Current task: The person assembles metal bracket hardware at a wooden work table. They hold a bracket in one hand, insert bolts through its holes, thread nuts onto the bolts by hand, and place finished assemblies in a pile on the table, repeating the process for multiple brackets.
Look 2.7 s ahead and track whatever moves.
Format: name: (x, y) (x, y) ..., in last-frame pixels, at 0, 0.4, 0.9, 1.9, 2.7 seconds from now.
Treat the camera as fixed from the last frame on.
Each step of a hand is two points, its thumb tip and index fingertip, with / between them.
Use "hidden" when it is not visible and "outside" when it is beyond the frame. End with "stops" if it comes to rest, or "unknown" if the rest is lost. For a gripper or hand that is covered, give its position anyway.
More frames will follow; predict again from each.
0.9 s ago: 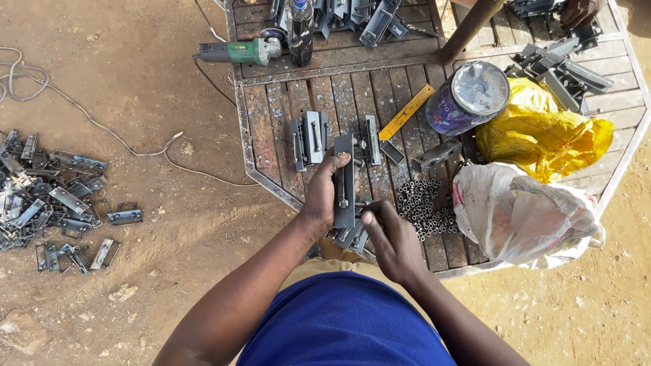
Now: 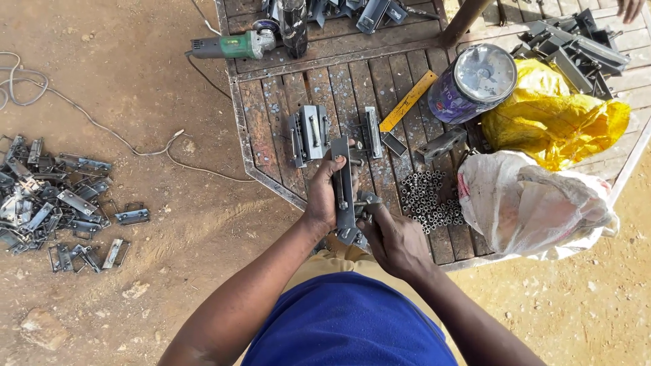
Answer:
dark metal bracket with bolts: (343, 183) (346, 187) (357, 189) (360, 214) (360, 214)
grey metal bracket with bolts: (372, 132) (372, 132) (372, 132) (373, 125) (368, 150)
left hand: (343, 161)/(351, 144) (350, 164)/(356, 147) (360, 166)/(366, 153) (383, 134)/(367, 125) (369, 136)/(376, 143)
right hand: (362, 224)/(367, 216) (364, 221)/(370, 220) (381, 200)/(380, 229) (411, 188)/(401, 207) (422, 182)/(411, 168)

